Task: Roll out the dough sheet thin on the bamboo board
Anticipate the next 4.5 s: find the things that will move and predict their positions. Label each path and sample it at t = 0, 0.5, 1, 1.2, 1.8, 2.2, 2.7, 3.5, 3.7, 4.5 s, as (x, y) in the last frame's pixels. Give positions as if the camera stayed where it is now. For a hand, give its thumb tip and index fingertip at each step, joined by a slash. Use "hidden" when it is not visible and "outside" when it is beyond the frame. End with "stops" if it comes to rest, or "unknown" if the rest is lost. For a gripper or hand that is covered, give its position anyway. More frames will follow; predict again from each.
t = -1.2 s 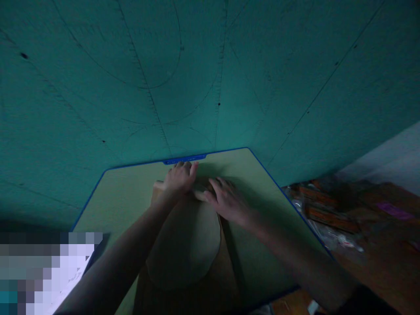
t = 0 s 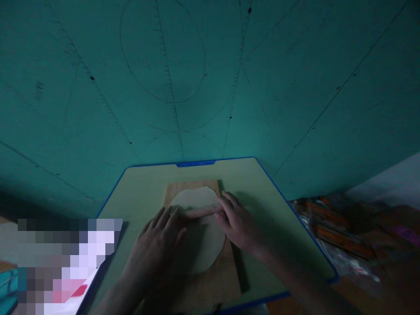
wooden rolling pin: (192, 214) (195, 206) (193, 201) (193, 220) (191, 196) (193, 224) (190, 217) (195, 233) (191, 230) (190, 237)
left hand: (181, 228)/(184, 213) (195, 206)/(185, 192) (188, 195)/(179, 185) (199, 228)/(188, 205) (185, 182)/(178, 175) (186, 252)/(188, 222) (194, 236)/(188, 215) (191, 281)/(186, 244) (179, 284)/(185, 243) (140, 283)/(141, 253)
right hand: (217, 212)/(215, 198) (199, 190)/(199, 179) (198, 184)/(199, 177) (201, 213)/(201, 195) (196, 178)/(197, 172) (208, 239)/(198, 214) (204, 231)/(197, 207) (206, 273)/(201, 236) (196, 271)/(192, 233) (200, 275)/(187, 241)

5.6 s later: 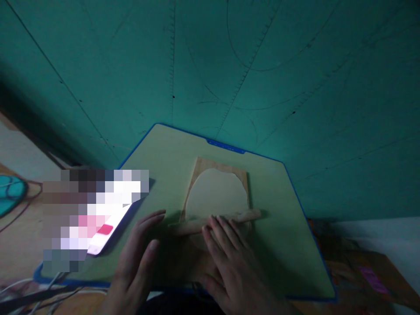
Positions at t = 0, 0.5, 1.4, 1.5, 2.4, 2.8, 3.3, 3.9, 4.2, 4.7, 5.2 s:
wooden rolling pin: (215, 222) (207, 177) (209, 209) (209, 216) (215, 250) (208, 226) (222, 282) (214, 261) (211, 247) (207, 222) (215, 202)
left hand: (152, 242)/(160, 220) (149, 234)/(158, 217) (149, 233)/(155, 218) (151, 232)/(156, 217) (146, 230)/(151, 220) (140, 232)/(146, 220) stops
right hand: (200, 276)/(200, 230) (193, 156)/(199, 146) (201, 226)/(203, 201) (202, 245)/(205, 211) (224, 300)/(226, 251) (193, 200)/(196, 189) (208, 314)/(214, 256) (197, 259)/(203, 227) (196, 236)/(201, 214) (199, 204)/(195, 200) (215, 187)/(212, 176)

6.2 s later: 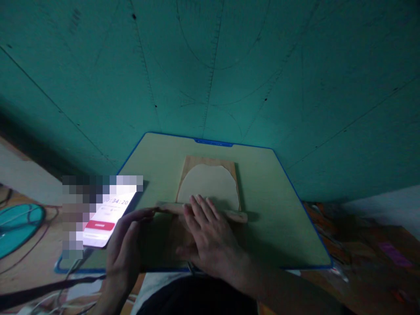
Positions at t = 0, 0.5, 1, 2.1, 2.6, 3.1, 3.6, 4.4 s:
wooden rolling pin: (201, 212) (203, 180) (203, 178) (201, 198) (200, 196) (226, 186) (205, 200) (203, 194)
right hand: (174, 249)/(183, 206) (196, 171)/(203, 162) (199, 169)/(203, 159) (182, 234)/(187, 195) (184, 225)/(182, 195) (220, 184)/(214, 172) (173, 204)/(168, 190) (166, 195)/(163, 192)

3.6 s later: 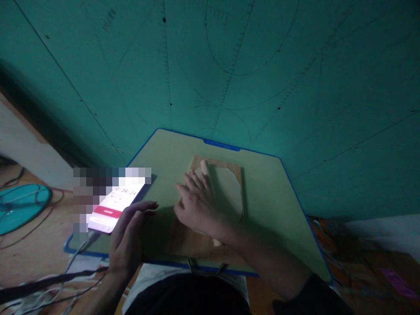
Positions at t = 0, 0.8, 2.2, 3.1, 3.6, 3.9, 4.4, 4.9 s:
wooden rolling pin: (210, 200) (208, 195) (213, 200) (231, 205) (202, 199) (235, 205) (217, 199) (198, 197)
right hand: (179, 201)/(175, 186) (173, 191)/(169, 188) (199, 196)/(209, 207) (223, 198)/(212, 185) (173, 187)/(167, 175) (236, 197)/(235, 175) (202, 192)/(200, 174) (165, 189)/(166, 171)

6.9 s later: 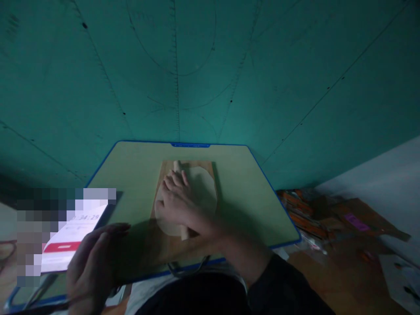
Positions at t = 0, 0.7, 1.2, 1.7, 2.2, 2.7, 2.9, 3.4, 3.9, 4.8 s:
wooden rolling pin: (180, 199) (219, 188) (209, 207) (222, 185) (222, 193) (223, 196) (223, 195) (226, 194) (231, 187) (223, 188)
left hand: (111, 231)/(118, 231) (113, 231)/(121, 231) (193, 214)/(195, 197) (213, 173)/(208, 166) (213, 189)/(209, 177) (210, 214)/(212, 194) (212, 191)/(208, 175) (216, 177)/(212, 165) (226, 161)/(224, 156) (205, 183)/(200, 167)
right hand: (156, 197)/(159, 179) (216, 188)/(211, 163) (212, 219)/(202, 203) (233, 164)/(233, 168) (229, 189)/(230, 179) (229, 205)/(229, 191) (227, 202)/(229, 185) (231, 207)/(231, 187) (239, 192)/(239, 179) (231, 205)/(233, 186)

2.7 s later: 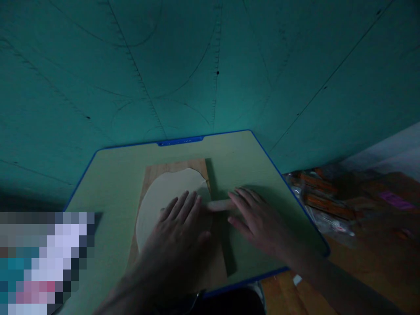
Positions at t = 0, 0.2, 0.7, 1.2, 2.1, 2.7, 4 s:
wooden rolling pin: (220, 205) (220, 203) (224, 201) (232, 189) (219, 194) (225, 206) (225, 211)
left hand: (204, 232)/(205, 203) (205, 201)/(200, 180) (210, 180)/(205, 165) (223, 157)/(221, 150) (195, 192)/(188, 171) (192, 172)/(192, 174) (186, 162)/(186, 166)
right hand: (228, 217)/(227, 196) (225, 214)/(227, 189) (231, 217)/(229, 192) (241, 196)/(240, 178) (232, 214)/(232, 189) (237, 218)/(237, 217) (241, 219)/(236, 212)

